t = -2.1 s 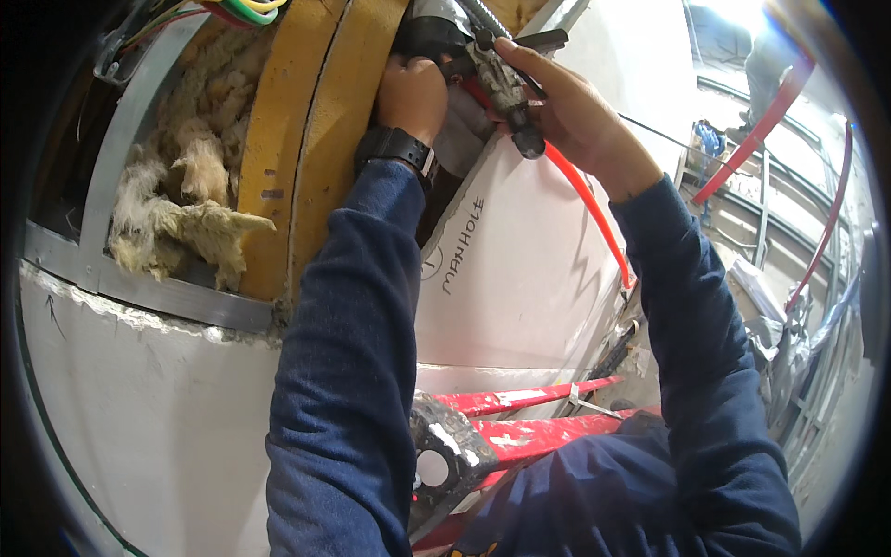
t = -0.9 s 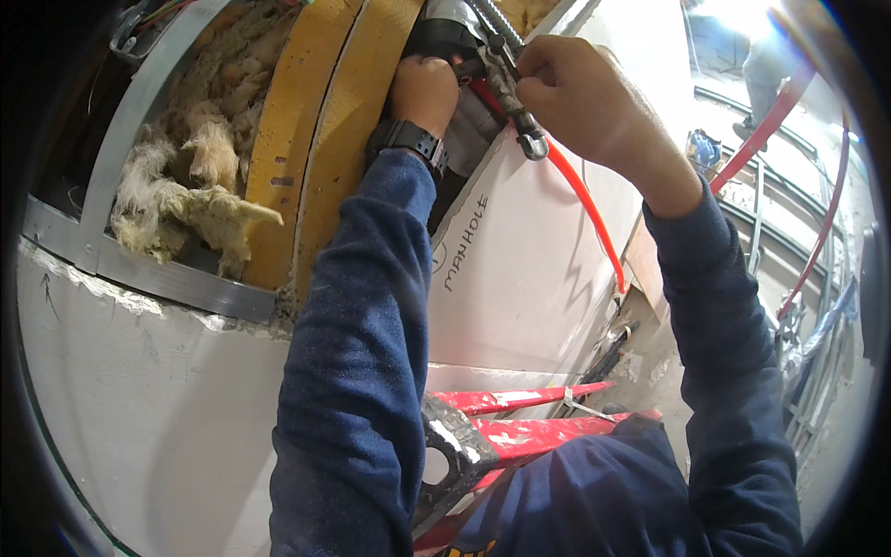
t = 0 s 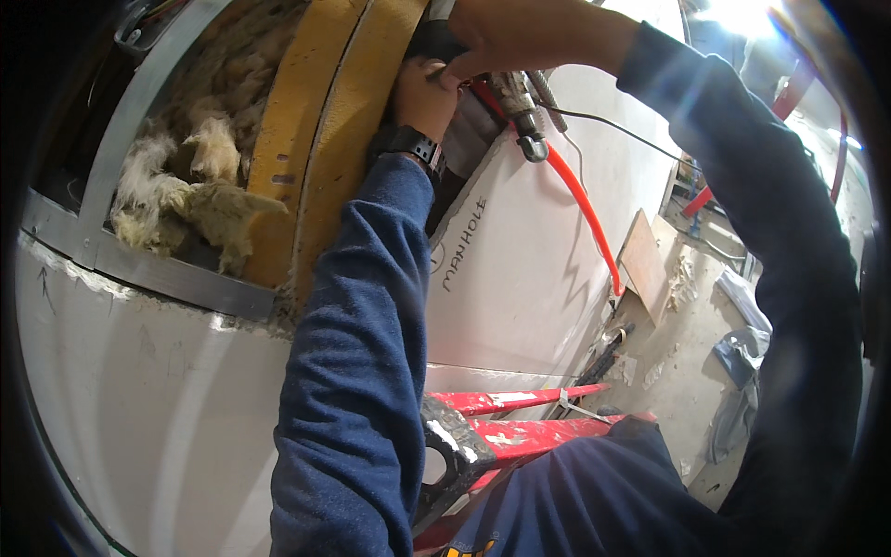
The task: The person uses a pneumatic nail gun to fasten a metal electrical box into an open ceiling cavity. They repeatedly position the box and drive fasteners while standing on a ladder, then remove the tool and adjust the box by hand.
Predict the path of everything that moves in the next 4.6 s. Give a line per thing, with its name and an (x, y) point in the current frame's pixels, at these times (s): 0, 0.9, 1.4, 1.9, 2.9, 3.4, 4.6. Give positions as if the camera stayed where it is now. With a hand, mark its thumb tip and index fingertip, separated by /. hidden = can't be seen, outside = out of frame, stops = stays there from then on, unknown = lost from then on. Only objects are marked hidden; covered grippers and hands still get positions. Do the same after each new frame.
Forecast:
small thin metal wrench: hidden hidden (518, 51) (494, 42) (521, 73) (488, 66) (498, 47)
right hand: (463, 72)/(505, 42) (497, 49)/(509, 53) (531, 68)/(506, 27) (479, 56)/(477, 42) (535, 80)/(496, 33) (507, 85)/(489, 44) (501, 63)/(497, 35)

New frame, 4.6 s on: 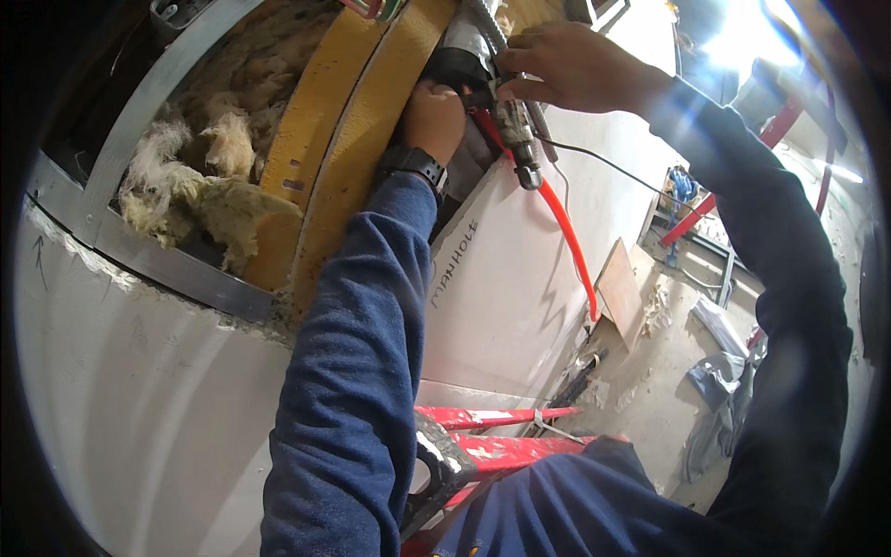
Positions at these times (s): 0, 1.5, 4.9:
left hand: (443, 92)/(447, 92) (441, 94)/(456, 90) (484, 101)/(464, 97)
right hand: (505, 93)/(504, 65) (496, 82)/(480, 91) (477, 68)/(484, 76)

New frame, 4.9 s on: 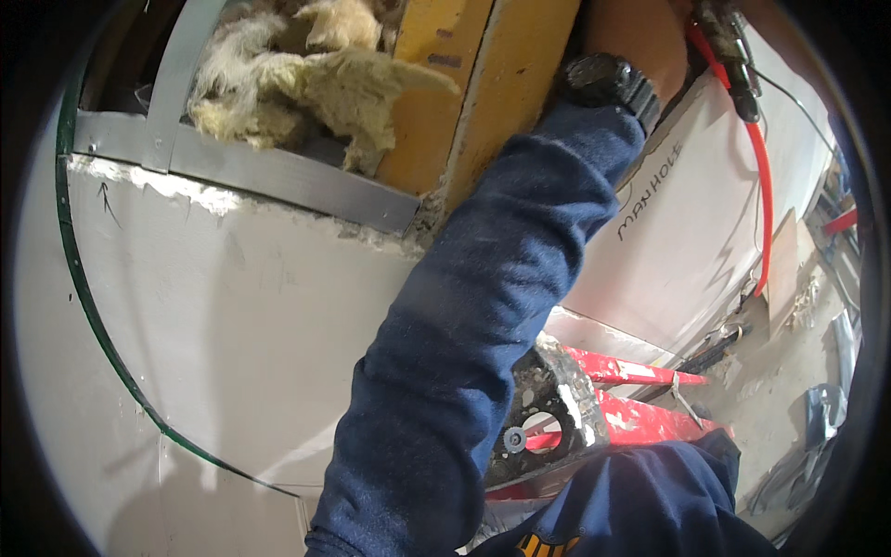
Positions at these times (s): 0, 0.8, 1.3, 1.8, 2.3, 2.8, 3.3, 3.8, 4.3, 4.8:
metal pneumatic tool with red hose: (724, 39) (713, 32) (701, 32) (708, 38) (705, 40) (709, 34) (703, 34) (707, 39) (701, 69) (696, 46)
small thin metal wrench: hidden outside outside (717, 4) outside outside outside hidden hidden hidden
left hand: outside (671, 10)/outside (665, 10)/outside (674, 10)/outside (675, 20)/outside (674, 14)/outside (685, 29)/outside (721, 56)/outside (722, 61)/(696, 36) (706, 56)/outside
right hand: outside outside/(735, 24) outside/(681, 8) (707, 16)/(712, 10) outside outside outside/(741, 0) unknown

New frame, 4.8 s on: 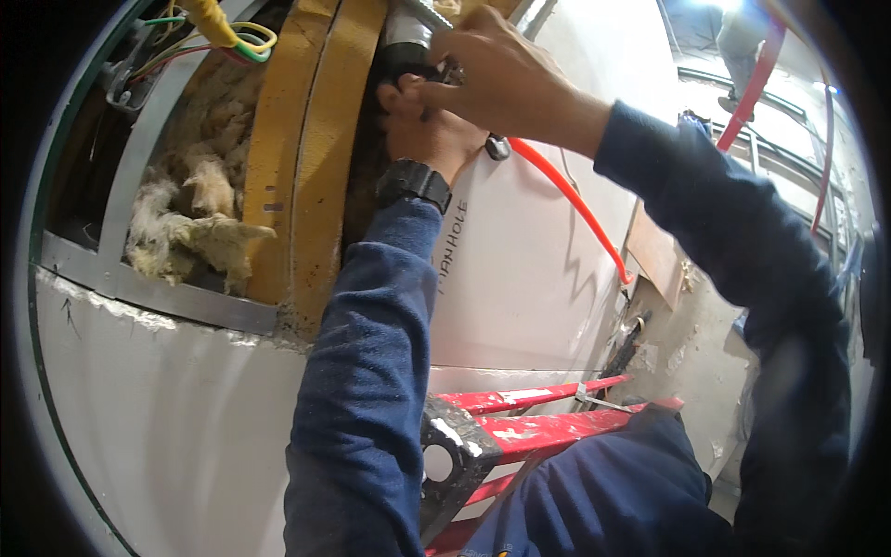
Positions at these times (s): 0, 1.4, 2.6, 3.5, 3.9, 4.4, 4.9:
metal pneumatic tool with red hose: (473, 111) (464, 97) (466, 84) (471, 88) (471, 88) (485, 88) (486, 89)
small thin metal wrench: hidden hidden hidden hidden hidden (436, 64) (456, 78)
left hand: (482, 117)/(422, 86) (434, 111)/(412, 86) (425, 112)/(407, 93) (439, 100)/(423, 97) stops
right hand: (414, 89)/(437, 47) (466, 77)/(458, 99) (467, 47)/(463, 52) (456, 58)/(463, 61) (485, 95)/(491, 84) (449, 63)/(453, 46) (485, 75)/(451, 62)

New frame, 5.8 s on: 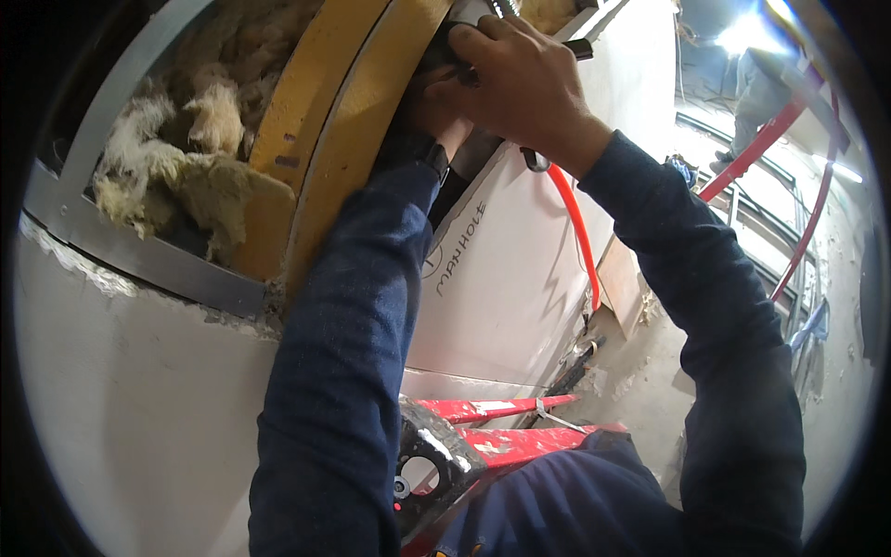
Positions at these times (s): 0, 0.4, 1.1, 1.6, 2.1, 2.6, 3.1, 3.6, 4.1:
metal pneumatic tool with red hose: (521, 118) (518, 92) (531, 98) (536, 93) (528, 121) (516, 131) (523, 118) (520, 128) (525, 108)
small thin metal wrench: (488, 75) (477, 61) hidden hidden hidden hidden hidden hidden (512, 56)
left hand: (480, 85)/(477, 68) (472, 93)/(465, 78) (479, 98)/(469, 87) (468, 90)/(467, 63) (477, 98)/(485, 79) (476, 103)/(480, 82) (474, 92)/(467, 81) (470, 102)/(479, 94) (477, 94)/(470, 85)
right hand: (441, 70)/(459, 33) (530, 44)/(523, 38) (501, 60)/(534, 52) (476, 52)/(488, 30) (446, 70)/(476, 67) (487, 124)/(487, 75) (506, 105)/(501, 55) (456, 76)/(515, 90) (505, 70)/(559, 68)

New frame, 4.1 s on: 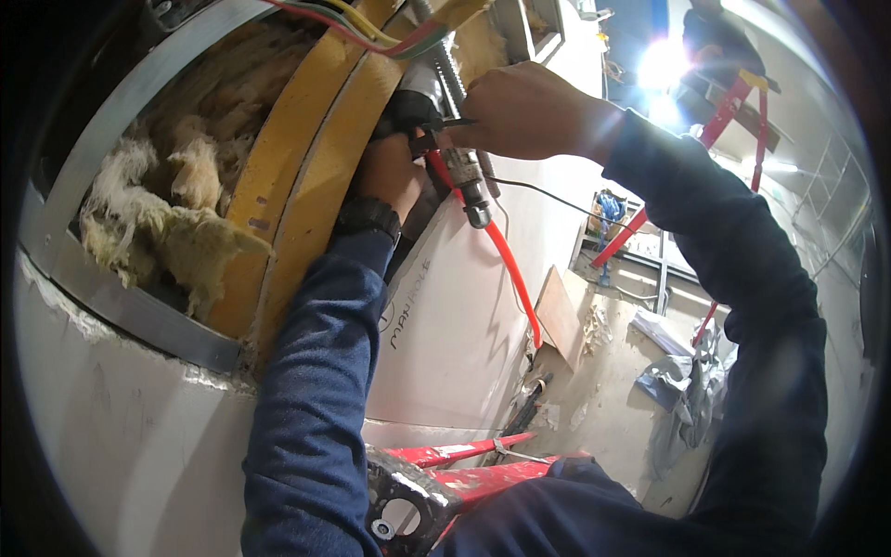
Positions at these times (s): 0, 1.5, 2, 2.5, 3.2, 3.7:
metal pneumatic tool with red hose: (461, 167) (463, 172) (452, 175) (463, 169) (461, 167) (475, 154)
left hand: (418, 156)/(411, 147) (423, 159)/(411, 152) (413, 156)/(405, 150) (420, 159)/(412, 145) (421, 159)/(412, 149) (414, 134)/(405, 127)
right hand: (447, 137)/(493, 130) (420, 118)/(439, 163) (425, 139)/(467, 175) (440, 136)/(471, 130) (430, 124)/(464, 162) (440, 131)/(465, 138)

